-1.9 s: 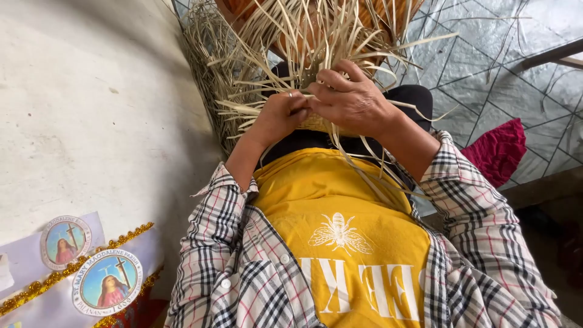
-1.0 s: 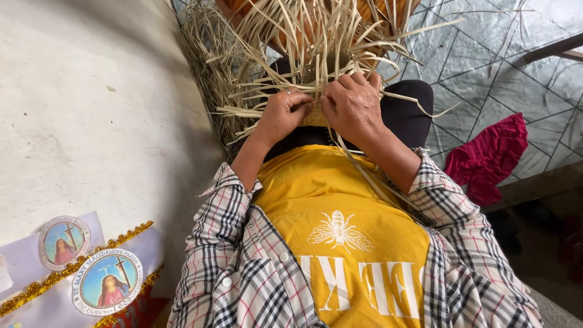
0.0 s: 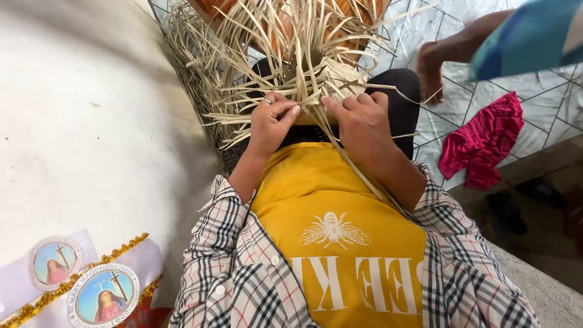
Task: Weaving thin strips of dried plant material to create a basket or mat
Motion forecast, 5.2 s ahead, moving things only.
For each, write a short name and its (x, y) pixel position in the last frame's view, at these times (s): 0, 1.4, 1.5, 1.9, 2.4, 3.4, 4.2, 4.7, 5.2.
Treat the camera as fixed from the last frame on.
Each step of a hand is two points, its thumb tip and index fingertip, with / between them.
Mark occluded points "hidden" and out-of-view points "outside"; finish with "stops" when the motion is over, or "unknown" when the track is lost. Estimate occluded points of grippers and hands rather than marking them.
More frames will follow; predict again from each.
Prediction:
partly woven straw basket with loose strips: (323, 83) (318, 85) stops
left hand: (297, 109)/(298, 107) (293, 111)/(295, 113) (295, 111)/(296, 112) (294, 113)/(294, 110) (297, 116)/(297, 115) (292, 111)/(297, 111) (294, 114)/(297, 112) (293, 119)/(293, 123) (299, 122)/(299, 120)
right hand: (334, 110)/(324, 103) (331, 111)/(322, 103) (322, 104)/(315, 95) (310, 100)/(306, 96) (306, 114)/(307, 116) (310, 125)/(312, 123) (309, 120)/(307, 129) (298, 89)/(279, 68) (290, 104)/(300, 105)

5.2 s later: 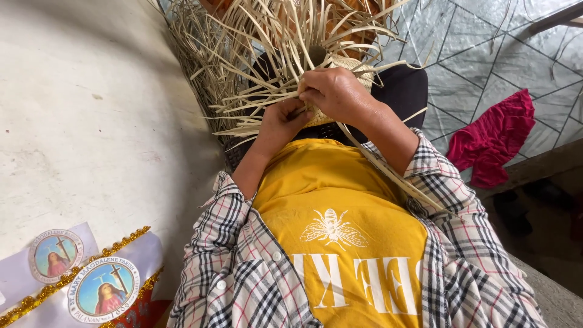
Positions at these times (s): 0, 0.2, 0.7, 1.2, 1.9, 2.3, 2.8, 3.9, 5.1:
left hand: (308, 114)/(309, 112) (309, 115)/(308, 117) (305, 109)/(304, 96) (314, 112)/(305, 80) (310, 101)/(310, 100) (307, 101)/(307, 96) (309, 93)/(308, 97) (311, 103)/(312, 98) (302, 90)/(303, 102)
right hand: (300, 96)/(310, 97) (297, 95)/(309, 95) (306, 90)/(302, 88) (304, 80)/(304, 79) (320, 88)/(317, 84) (315, 116)/(317, 115) (333, 81)/(327, 85) (315, 82)/(316, 76) (326, 91)/(325, 81)

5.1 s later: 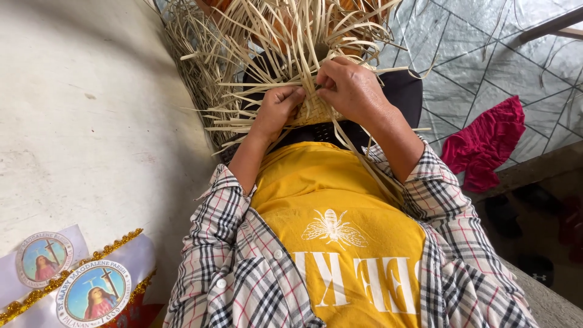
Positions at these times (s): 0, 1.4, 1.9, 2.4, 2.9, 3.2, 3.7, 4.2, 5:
left hand: (302, 92)/(303, 105) (309, 101)/(312, 100) (311, 94)/(314, 98) (310, 107)/(312, 101) (308, 90)/(310, 99) (306, 81)/(300, 110) (305, 78)/(294, 109) (307, 90)/(300, 106) (311, 96)/(313, 100)
right hand: (326, 94)/(325, 84) (315, 96)/(320, 97) (321, 103)/(321, 108) (316, 79)/(314, 81) (330, 99)/(328, 91) (319, 95)/(319, 94) (319, 97)/(322, 96) (318, 88)/(318, 81) (314, 85)/(312, 84)

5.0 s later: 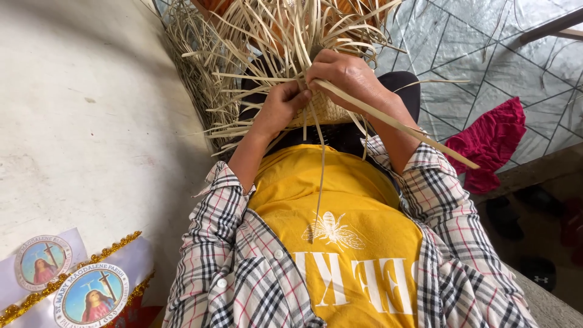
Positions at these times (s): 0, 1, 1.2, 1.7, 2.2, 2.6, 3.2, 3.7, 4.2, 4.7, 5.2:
left hand: (311, 96)/(313, 100) (303, 90)/(304, 102) (307, 99)/(312, 97) (310, 102)/(313, 99) (309, 104)/(314, 99) (305, 94)/(309, 97) (303, 100)/(309, 98) (307, 100)/(307, 110) (301, 85)/(288, 111) (315, 101)/(301, 118) (315, 110)/(318, 110)
right hand: (314, 85)/(312, 84) (309, 70)/(323, 71) (316, 80)/(314, 73) (312, 87)/(309, 81) (316, 79)/(309, 78) (307, 54)/(307, 53) (321, 87)/(329, 85) (319, 95)/(318, 93) (324, 111)/(322, 113) (319, 99)/(316, 96) (325, 21)/(323, 2)

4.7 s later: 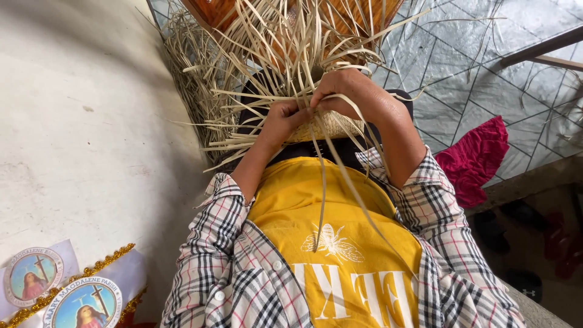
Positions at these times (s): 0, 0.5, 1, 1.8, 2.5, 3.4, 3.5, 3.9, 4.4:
left hand: (314, 109)/(299, 127) (313, 119)/(315, 119) (317, 106)/(317, 102) (317, 106)/(317, 96) (319, 108)/(319, 106) (314, 105)/(315, 112) (313, 104)/(313, 112) (316, 112)/(316, 112) (309, 103)/(306, 115)
right hand: (318, 108)/(315, 105) (325, 34)/(323, 16) (323, 76)/(317, 76) (323, 98)/(314, 83) (317, 95)/(319, 86) (312, 97)/(316, 92) (316, 99)/(319, 98) (309, 92)/(311, 95) (315, 95)/(313, 96)

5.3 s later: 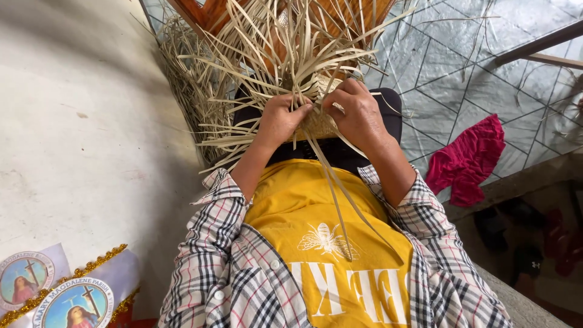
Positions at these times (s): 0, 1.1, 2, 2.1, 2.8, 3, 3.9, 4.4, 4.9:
left hand: (309, 107)/(312, 106) (308, 118)/(313, 101) (314, 98)/(305, 123) (317, 98)/(301, 126) (301, 110)/(303, 120) (299, 116)/(306, 109) (295, 99)/(289, 125) (293, 97)/(297, 118) (297, 115)/(301, 108)
right hand: (324, 110)/(327, 106) (304, 94)/(310, 92) (309, 81)/(317, 72) (312, 101)/(318, 90) (319, 123)/(320, 118) (319, 127)/(318, 117) (326, 138)/(319, 137) (319, 115)/(314, 110) (308, 122)/(305, 113)

